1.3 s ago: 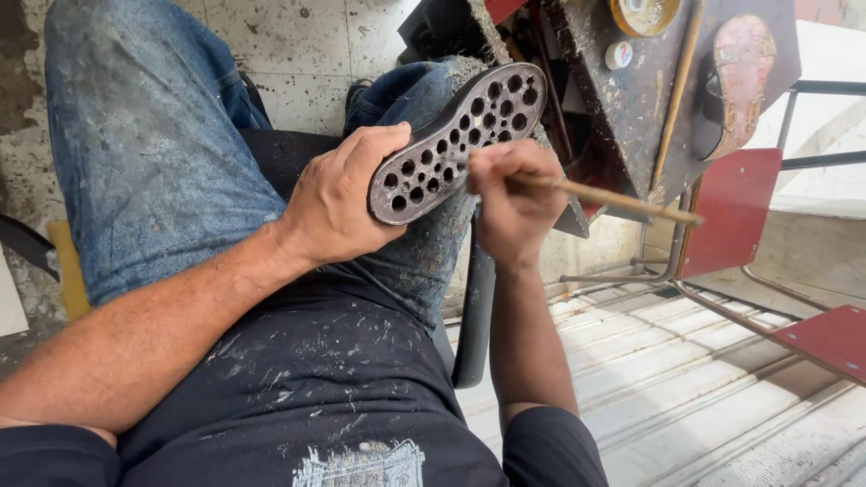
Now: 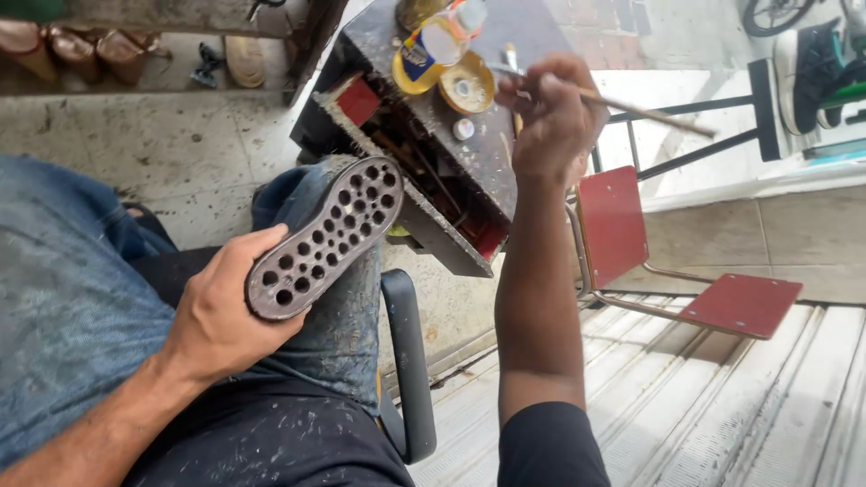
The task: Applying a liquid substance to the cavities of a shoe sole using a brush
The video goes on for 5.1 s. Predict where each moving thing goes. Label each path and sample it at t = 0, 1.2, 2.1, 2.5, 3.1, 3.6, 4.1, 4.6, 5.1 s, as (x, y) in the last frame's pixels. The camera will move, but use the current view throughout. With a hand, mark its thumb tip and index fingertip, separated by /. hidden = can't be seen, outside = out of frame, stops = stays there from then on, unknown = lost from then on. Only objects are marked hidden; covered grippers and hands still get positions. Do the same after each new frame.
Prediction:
thin wooden-handled brush: (605, 101) (591, 12) (453, 231) (420, 277) (453, 226) (458, 226) (444, 214) (429, 255) (456, 223)
left hand: (304, 307)/(274, 228) (304, 309)/(277, 229) (295, 302)/(277, 242) stops
right hand: (551, 85)/(531, 75) outside (370, 230)/(392, 233) (323, 281)/(351, 283) (373, 216)/(393, 230) (379, 221)/(399, 232) (353, 220)/(380, 225) (339, 261)/(363, 268) (378, 202)/(388, 215)

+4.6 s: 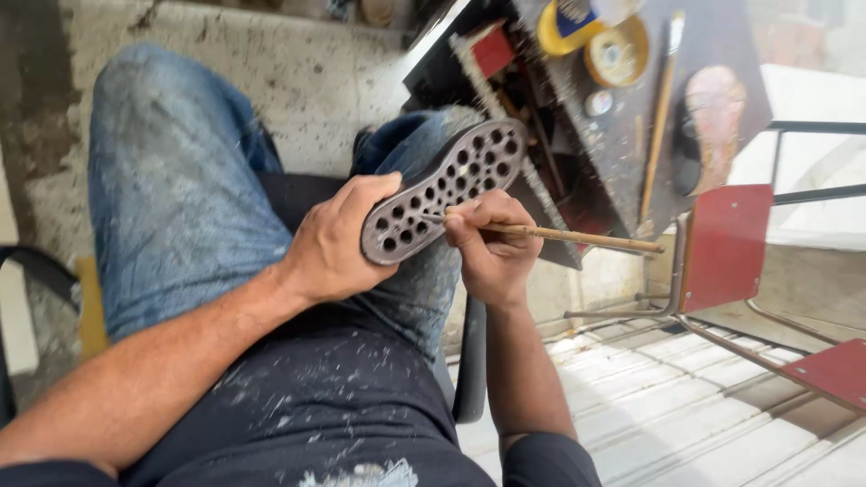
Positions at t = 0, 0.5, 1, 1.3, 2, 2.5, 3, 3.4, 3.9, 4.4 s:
dark shoe sole with round cavities: (444, 189) (442, 194) (448, 190) (449, 194) (558, 197) (824, 124) (742, 101) (760, 67) stops
thin wooden-handled brush: (544, 233) (572, 205) (512, 287) (551, 260) (574, 239) (863, 123) (793, 101) (823, 139) (614, 151) (630, 149)
left hand: (390, 252)/(401, 183) (395, 250)/(398, 188) (399, 251)/(405, 187) (397, 256)/(406, 186) (518, 245)/(551, 237) (388, 201)/(393, 159) (309, 198)/(305, 165) (309, 214)/(317, 176) (218, 186)/(227, 132) (195, 190)/(197, 132)
right hand: (449, 216)/(471, 229) (494, 165)/(503, 180) (403, 252)/(421, 270) (450, 224)/(462, 251) (537, 240)/(553, 218) (790, 160)/(853, 155) (751, 106)/(776, 116) (804, 122)/(727, 106) (565, 129)/(531, 155) (609, 158)/(613, 166)

